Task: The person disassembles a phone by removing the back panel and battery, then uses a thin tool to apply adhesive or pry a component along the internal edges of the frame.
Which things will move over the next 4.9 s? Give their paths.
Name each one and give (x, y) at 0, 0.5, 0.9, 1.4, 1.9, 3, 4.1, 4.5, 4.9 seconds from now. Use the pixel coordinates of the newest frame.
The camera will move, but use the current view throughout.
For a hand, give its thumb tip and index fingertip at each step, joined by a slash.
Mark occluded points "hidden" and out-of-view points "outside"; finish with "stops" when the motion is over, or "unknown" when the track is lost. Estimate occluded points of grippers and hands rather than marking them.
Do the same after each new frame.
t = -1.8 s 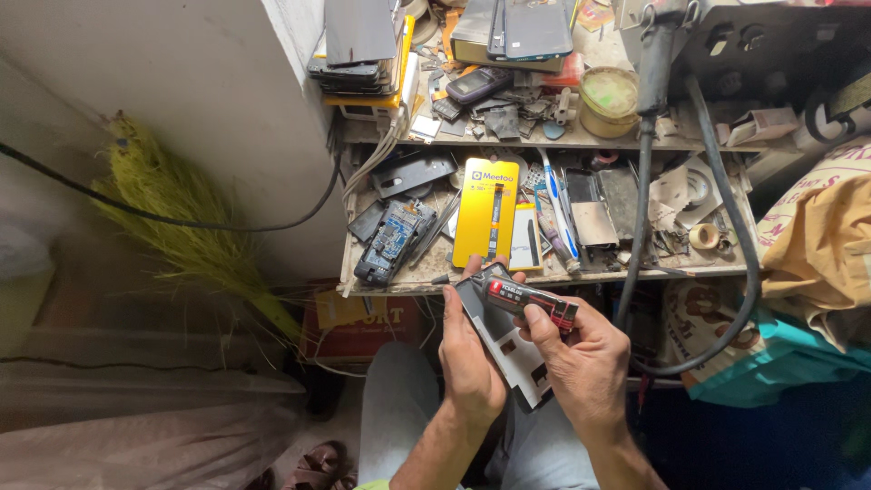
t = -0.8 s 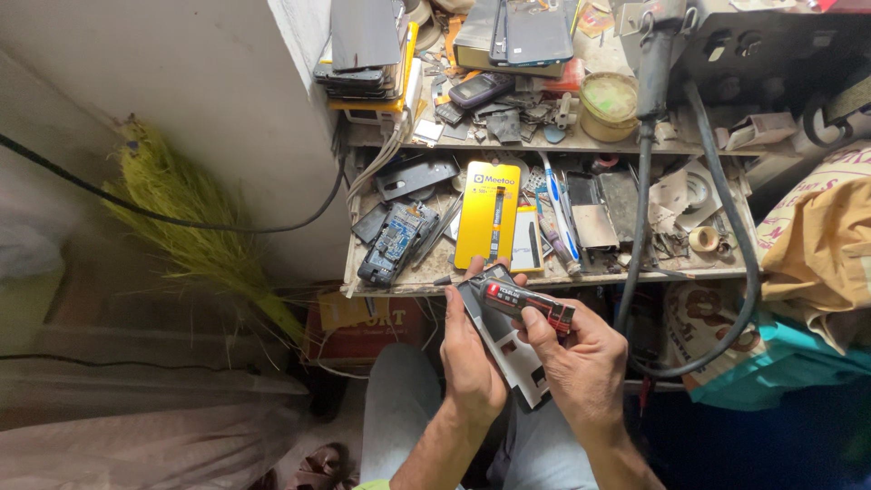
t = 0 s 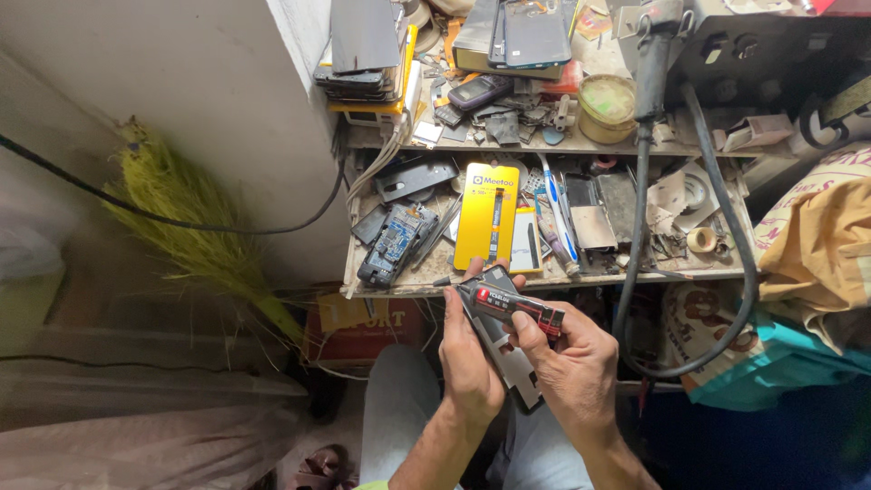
grey phone frame: (506, 343) (504, 342) (504, 342) (501, 340) (498, 333) (490, 319) stops
black and red glue tube: (517, 308) (516, 310) (518, 315) (524, 328) (531, 346) (553, 399) (554, 359) (535, 352) (533, 354)
left hand: (443, 292)/(481, 260) (441, 291)/(482, 259) (442, 291)/(484, 260) (439, 288)/(484, 259) (435, 283)/(479, 252) (424, 274)/(467, 243) (429, 269)/(475, 241) stops
right hand: (521, 318)/(518, 309) (518, 321)/(515, 311) (521, 325)/(517, 314) (527, 337)/(522, 330) (537, 354)/(532, 349) (560, 411)/(558, 403) (562, 372)/(554, 360) (539, 363)/(531, 352) (540, 363)/(531, 354)

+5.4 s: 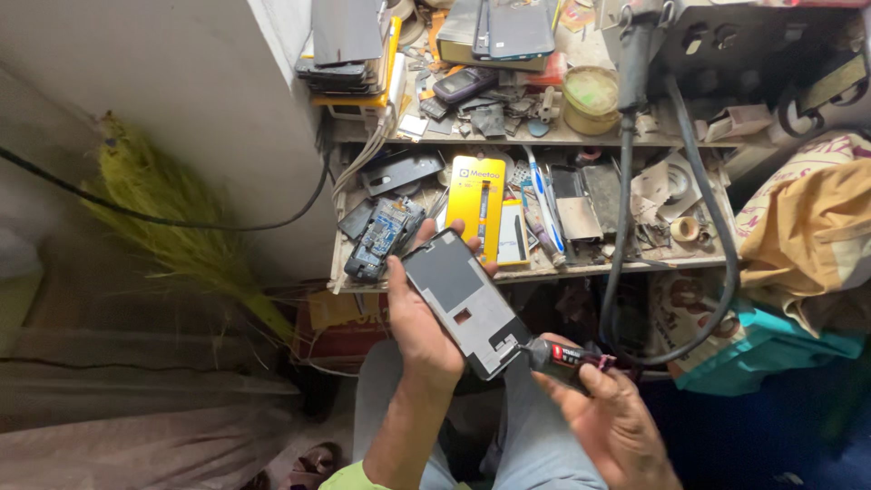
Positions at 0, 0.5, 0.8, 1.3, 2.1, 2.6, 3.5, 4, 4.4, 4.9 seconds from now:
grey phone frame: (465, 302) (515, 309) (519, 336) (513, 369) (512, 376) stops
black and red glue tube: (568, 358) (600, 304) (596, 298) (600, 298) (542, 326) (529, 331) (534, 331) (543, 333) (551, 332) (570, 328)
left hand: (389, 259)/(434, 223) (406, 314)/(433, 272) (434, 341)/(472, 321) (462, 337)/(518, 334) (467, 342)/(524, 343) (467, 346)/(516, 345) (468, 350)/(512, 348) (465, 347)/(522, 346) (464, 347)/(524, 344) (462, 348)/(522, 331)
right hand: (589, 370)/(560, 350) (622, 320)/(601, 292) (619, 310)/(603, 291) (626, 306)/(592, 285) (549, 341)/(544, 329) (534, 344)/(531, 333) (538, 343)/(536, 331) (544, 341)/(544, 329) (552, 339)/(550, 329) (572, 337)/(574, 326)

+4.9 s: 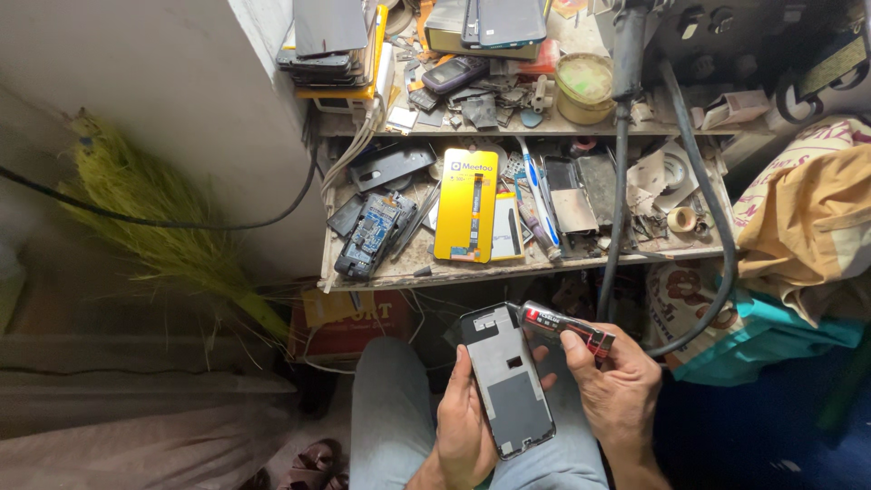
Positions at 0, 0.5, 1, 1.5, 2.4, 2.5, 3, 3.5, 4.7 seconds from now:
grey phone frame: (506, 380) (506, 381) (479, 351) (500, 221) (496, 208) stops
black and red glue tube: (566, 328) (572, 330) (629, 310) (687, 297) (576, 299) (501, 326) (378, 323) (374, 330) (388, 340)
small black glue cap: (422, 272) (422, 272) (422, 272) (422, 272) (422, 272) (422, 272) (405, 269) (404, 278) (411, 322)
left hand: (456, 349)/(517, 332) (456, 349)/(514, 328) (428, 309)/(491, 307) (490, 146)/(514, 172) (485, 291)/(468, 246) (498, 357)/(489, 292) (399, 343)/(384, 304) (404, 342)/(380, 307) (416, 351)/(384, 312)
right hand: (567, 337)/(570, 326) (575, 339)/(577, 333) (648, 335)/(641, 303) (688, 346)/(666, 309) (594, 332)/(567, 311) (523, 360)/(501, 337) (428, 288)/(420, 265) (425, 277)/(418, 263) (446, 302)/(441, 297)

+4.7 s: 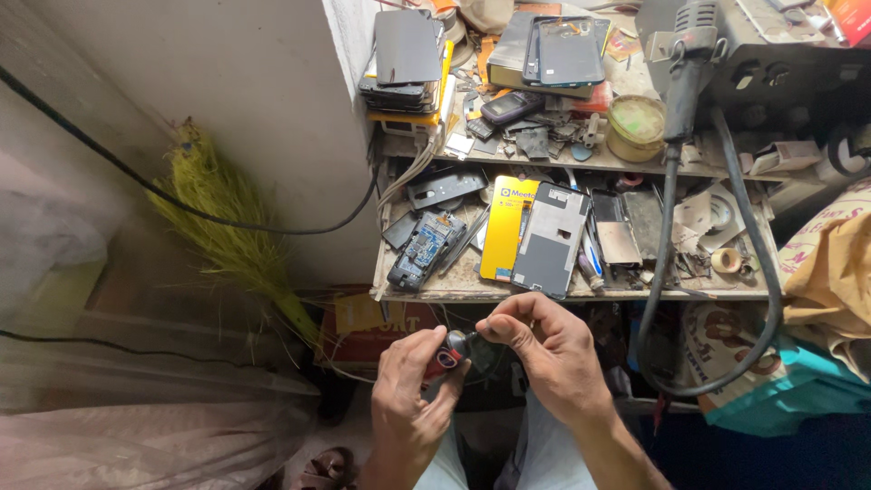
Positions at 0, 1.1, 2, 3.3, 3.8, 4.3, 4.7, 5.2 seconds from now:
grey phone frame: (550, 240) (550, 240) (550, 240) (409, 283) (424, 322) (453, 339) (479, 342) (481, 345)
black and red glue tube: (449, 354) (550, 323) (693, 243) (692, 251) stops
replacement screen with yellow backing: (506, 229) (506, 229) (506, 229) (552, 239) (588, 284) (630, 336) (668, 385) (557, 349)
small black glue cap: (475, 339) (562, 288) (698, 204) (691, 210) stops
left hand: (466, 369)/(442, 328) (556, 341)/(546, 294) (564, 295)/(501, 252) (338, 328)/(282, 264) (342, 318)/(355, 253) (380, 311)/(402, 248) (429, 318)/(427, 250) (435, 325)/(428, 250)
right hand: (500, 324)/(493, 318) (542, 373)/(525, 339) (688, 260)/(732, 252) (579, 210)/(563, 200) unknown

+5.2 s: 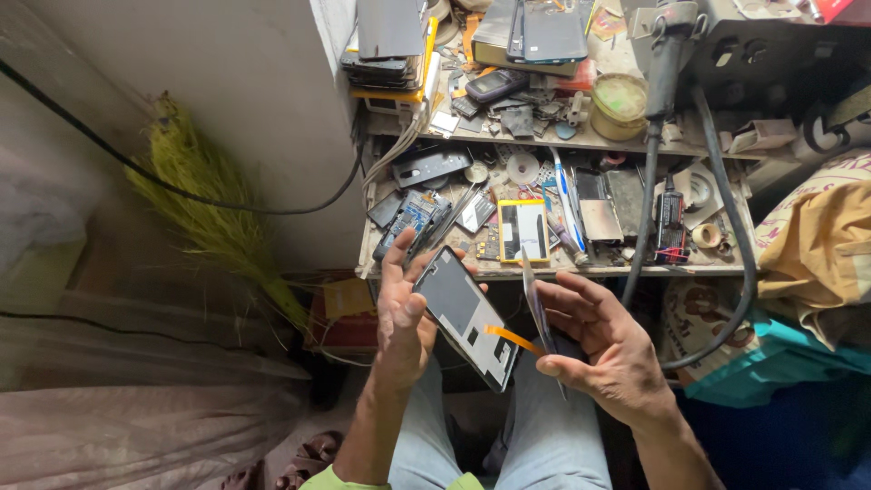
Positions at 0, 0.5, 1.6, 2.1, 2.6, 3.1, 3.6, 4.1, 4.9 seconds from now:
grey phone frame: (465, 318) (470, 317) (470, 325) (477, 332) (497, 336) (501, 346) (503, 347) (502, 344) (510, 326)
replacement screen with yellow backing: (540, 320) (521, 324) (499, 326) (499, 334) (504, 332) (501, 344) (503, 348) (502, 344) (510, 325)
left hand: (418, 298)/(412, 226) (431, 306)/(415, 227) (459, 347)/(434, 240) (458, 363)/(439, 248) (486, 334)/(480, 295) (447, 337)/(456, 319) (453, 340)/(461, 323) (455, 333)/(462, 322) (459, 317)/(465, 313)
right hand: (545, 367)/(560, 277) (526, 378)/(546, 282) (499, 387)/(527, 289) (493, 392)/(525, 293) (500, 374)/(531, 292) (574, 358)/(558, 335) (571, 356)/(563, 340) (566, 348)/(554, 333) (574, 316)/(560, 309)

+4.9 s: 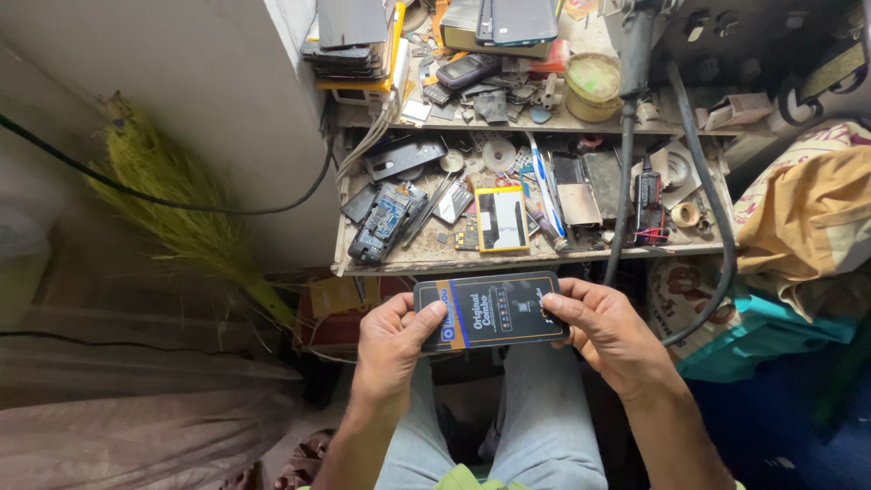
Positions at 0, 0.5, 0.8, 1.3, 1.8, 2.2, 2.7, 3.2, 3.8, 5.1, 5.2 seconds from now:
grey phone frame: (489, 313) (489, 318) (488, 325) (498, 318) (478, 335) (503, 356) (492, 325) stops
left hand: (437, 306)/(443, 302) (439, 312)/(442, 310) (439, 320)/(442, 316) (437, 331)/(426, 286) (489, 333)/(483, 305) (491, 359)/(493, 295) (493, 345)/(493, 324) (490, 351)/(497, 332) (492, 360)/(496, 337) (485, 364)/(492, 339) (483, 359)/(491, 335)
right hand: (552, 299)/(539, 293) (546, 306)/(539, 304) (546, 316)/(537, 313) (556, 344)/(558, 319) (505, 403)/(517, 354) (535, 335)/(522, 330) (539, 334)/(523, 315) (534, 346)/(522, 316) (530, 349)/(521, 321) (524, 350)/(516, 320) (522, 345)/(513, 318)

